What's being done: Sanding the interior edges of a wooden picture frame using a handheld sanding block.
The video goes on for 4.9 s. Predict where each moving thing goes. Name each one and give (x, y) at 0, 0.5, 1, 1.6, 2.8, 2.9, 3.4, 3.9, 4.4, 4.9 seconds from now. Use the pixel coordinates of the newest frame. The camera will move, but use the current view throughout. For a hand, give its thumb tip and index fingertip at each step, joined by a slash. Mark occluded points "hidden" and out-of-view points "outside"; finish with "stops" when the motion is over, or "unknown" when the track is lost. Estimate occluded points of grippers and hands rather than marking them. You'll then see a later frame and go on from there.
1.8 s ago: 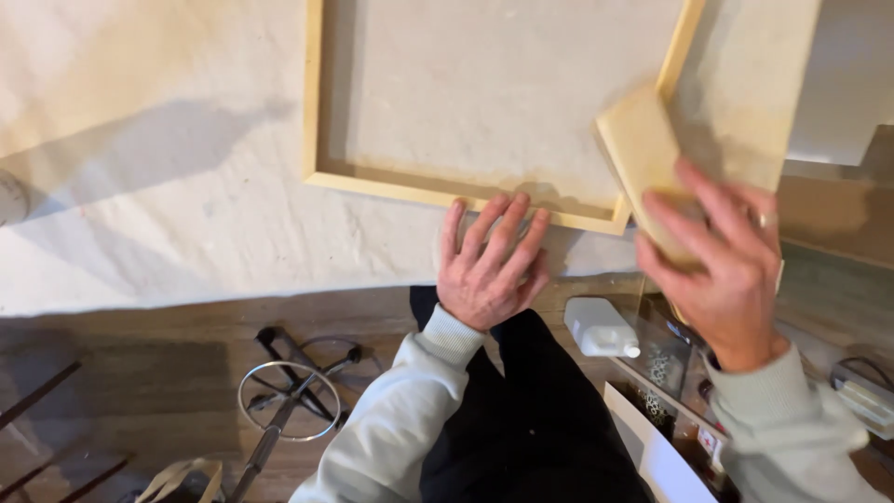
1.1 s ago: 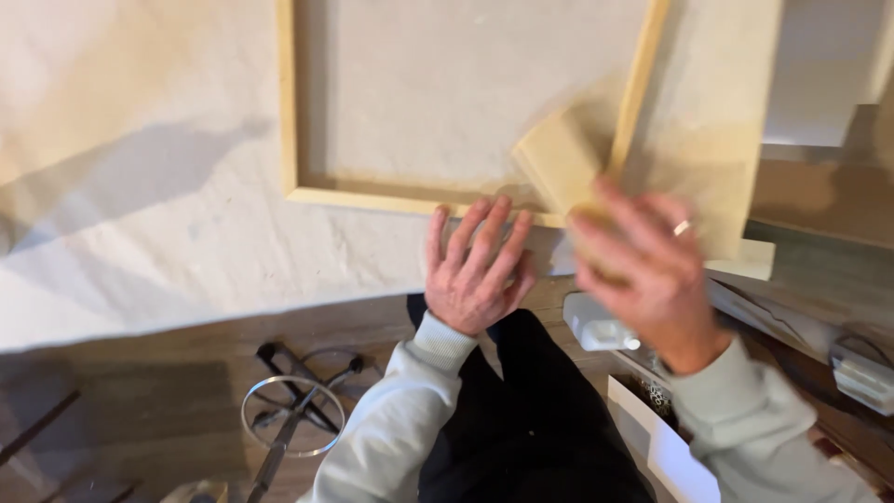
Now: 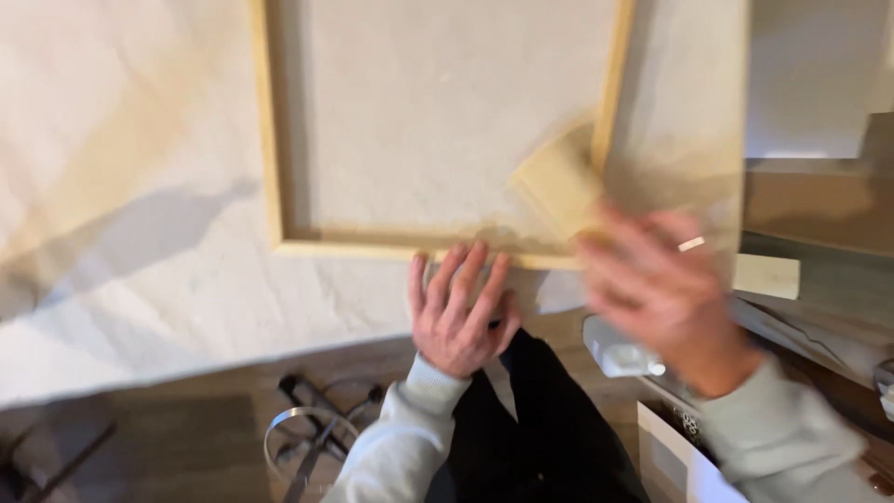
wooden sanding block: (584, 217) (614, 232) (593, 265) (607, 247) (612, 244) (564, 238) (610, 230) (597, 257) (553, 266) (695, 328)
light wooden picture frame: (436, 109) (436, 96) (435, 92) (435, 94) (444, 100) (429, 104) (448, 101) (430, 97) (415, 109) (445, 112)
left hand: (505, 289)/(504, 253) (502, 295)/(498, 255) (505, 290)/(501, 253) (500, 288)/(499, 250) (503, 293)/(497, 254) (504, 296)/(501, 259) (505, 293)/(500, 254) (499, 288)/(498, 250) (499, 293)/(493, 255) (507, 298)/(494, 274)
right hand: (594, 278)/(583, 246) (622, 285)/(615, 258) (601, 312)/(599, 310) (615, 296)/(605, 278) (618, 289)/(612, 261) (568, 296)/(561, 260) (617, 278)/(614, 245) (608, 301)/(605, 303) (567, 310)/(553, 287) unknown

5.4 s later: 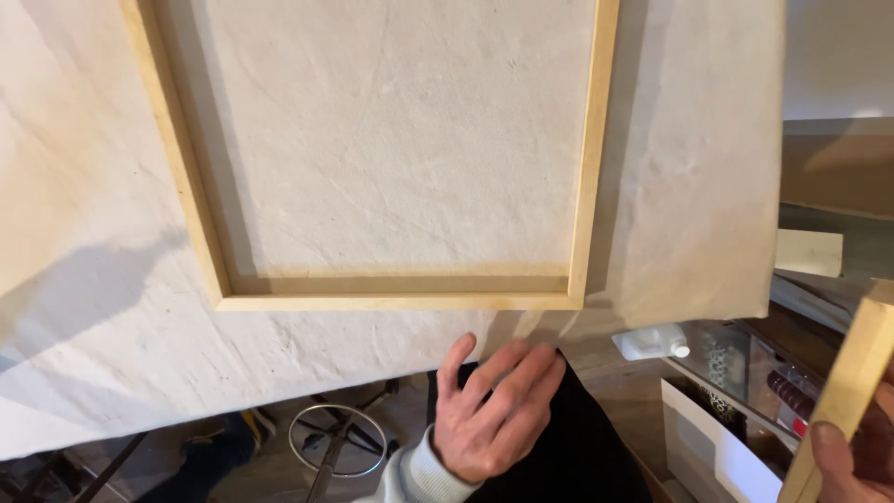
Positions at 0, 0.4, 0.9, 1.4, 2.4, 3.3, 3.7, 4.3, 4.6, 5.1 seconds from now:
wooden sanding block: (848, 394) (789, 372) (516, 269) (518, 248) (562, 236) (547, 266) (531, 255) (558, 244) (546, 242) (530, 248)
light wooden picture frame: (384, 119) (384, 119) (339, 144) (343, 140) (360, 133) (341, 127) (347, 123) (361, 126) (356, 121) (351, 120)
left hand: (540, 390)/(551, 360) (585, 396)/(604, 359) (470, 329)/(455, 291) (471, 329)/(456, 290) (475, 334)/(460, 291) (473, 330)/(461, 288) stops
right hand: (824, 421)/(872, 381) (767, 407)/(816, 373) (529, 332)/(519, 304) (528, 311)/(520, 280) (547, 310)/(535, 291) (556, 316)/(548, 288) (552, 311)/(535, 288) (550, 309)/(539, 279) (555, 306)/(544, 284) (549, 304)/(537, 281)

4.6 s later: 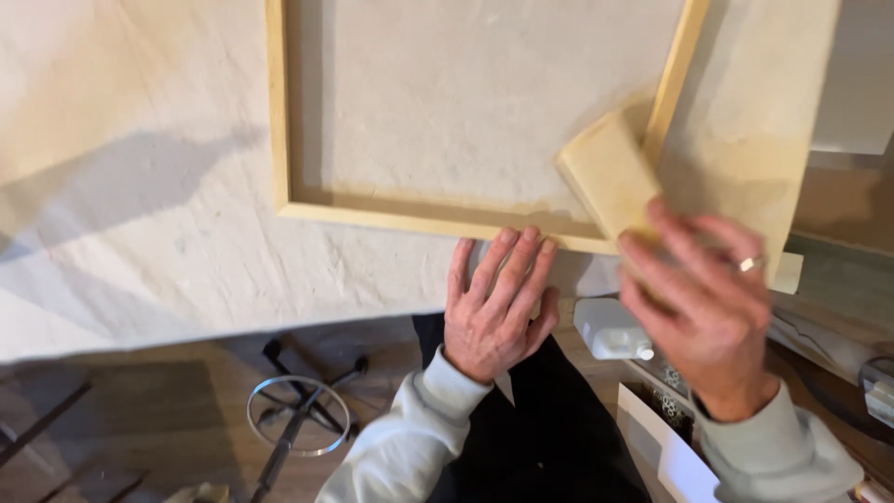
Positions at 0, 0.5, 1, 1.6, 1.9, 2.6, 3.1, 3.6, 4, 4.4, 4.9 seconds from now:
wooden sanding block: (631, 212) (616, 216) (607, 213) (593, 215) (601, 210) (599, 256) (602, 218) (647, 225) (622, 207) (594, 250) (629, 203)
light wooden picture frame: (472, 84) (469, 81) (460, 85) (451, 85) (457, 83) (453, 77) (467, 77) (467, 85) (467, 81) (451, 78) (468, 83)
right hand: (627, 274)/(630, 247) (624, 270)/(623, 244) (612, 278)/(613, 247) (607, 277)/(606, 243) (612, 275)/(611, 244) (628, 297)/(619, 281) (619, 276)/(614, 255) (631, 274)/(625, 252) (621, 274)/(616, 255) (610, 300)/(611, 298) (621, 273)/(624, 251)

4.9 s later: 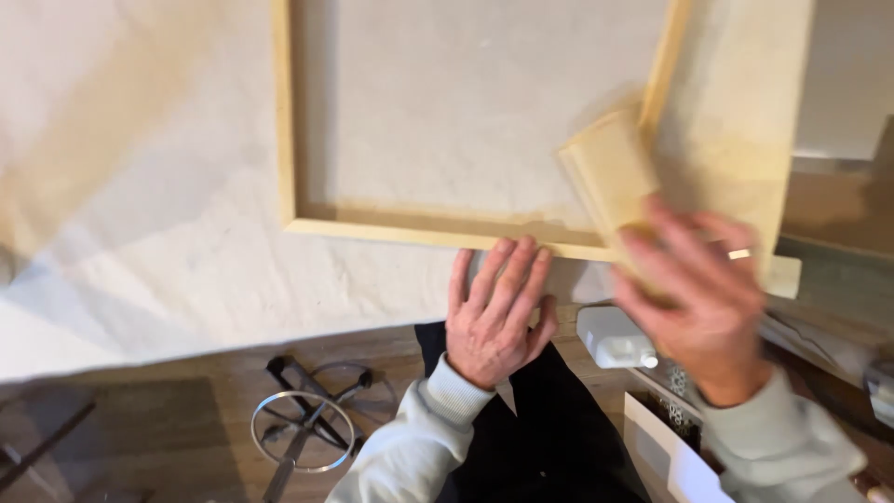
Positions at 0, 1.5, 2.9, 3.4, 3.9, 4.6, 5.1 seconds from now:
wooden sanding block: (629, 207) (641, 214) (615, 294) (721, 349) (804, 391) (801, 409) (793, 364)
light wooden picture frame: (468, 92) (469, 98) (472, 89) (506, 87) (506, 87) (506, 87) (490, 131)
left hand: (542, 298)/(542, 253) (540, 299)/(538, 252) (543, 301)/(534, 259) (584, 380)/(600, 359) (629, 318)/(638, 267) (668, 162)/(645, 80) (542, 305)/(580, 257)
right hand: (621, 276)/(624, 254) (614, 277)/(619, 248) (640, 341)/(639, 333) unknown

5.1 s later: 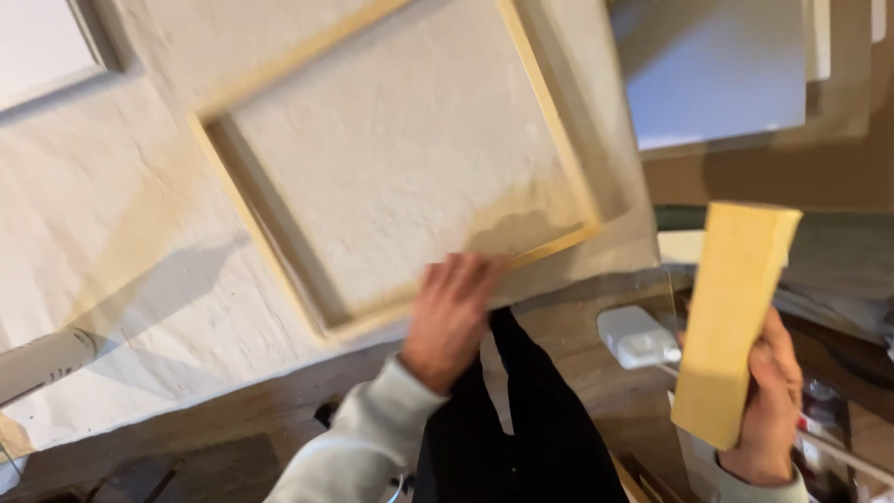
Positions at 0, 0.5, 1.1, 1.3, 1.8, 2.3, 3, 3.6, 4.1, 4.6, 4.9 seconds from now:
wooden sanding block: (731, 324) (535, 221) (500, 221) (538, 204) (548, 226) (519, 241) (543, 203) (530, 197) (546, 218) (519, 241) (526, 244)
light wooden picture frame: (401, 161) (354, 146) (349, 146) (355, 144) (357, 135) (350, 140) stops
left hand: (477, 295)/(500, 250) (449, 261)/(446, 237) stops
right hand: (750, 345)/(745, 301) (545, 274)/(531, 246) (527, 260)/(513, 255) (539, 252)/(528, 234) (538, 270)/(524, 248) (529, 277)/(517, 265) (537, 258)/(524, 234) (527, 253)/(519, 226) (540, 266)/(525, 253) (539, 277)/(526, 268) (542, 284)/(526, 265)

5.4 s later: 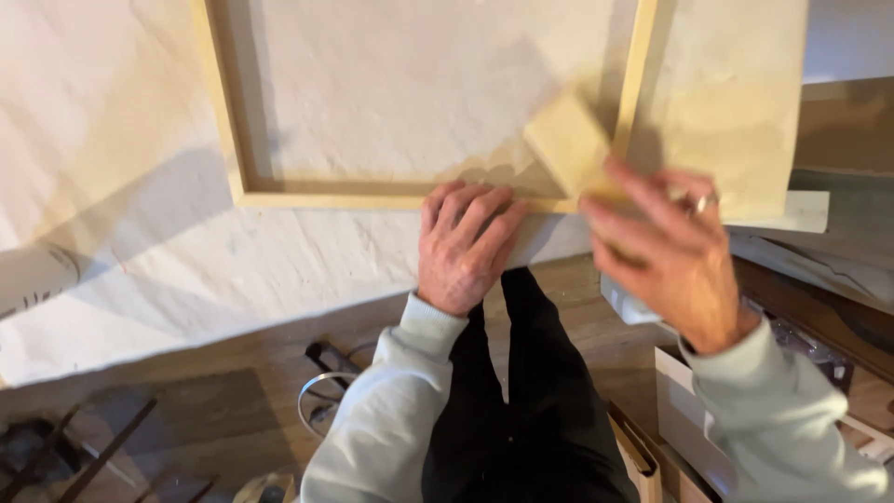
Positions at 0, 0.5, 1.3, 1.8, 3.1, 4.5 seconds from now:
wooden sanding block: (590, 175) (624, 154) (644, 170) (619, 207) (633, 160) (649, 174)
right hand: (617, 230)/(609, 204) (620, 224)/(616, 197) (630, 234)/(626, 210) (628, 245)/(619, 253) (617, 222)/(619, 189) (626, 231)/(622, 208)

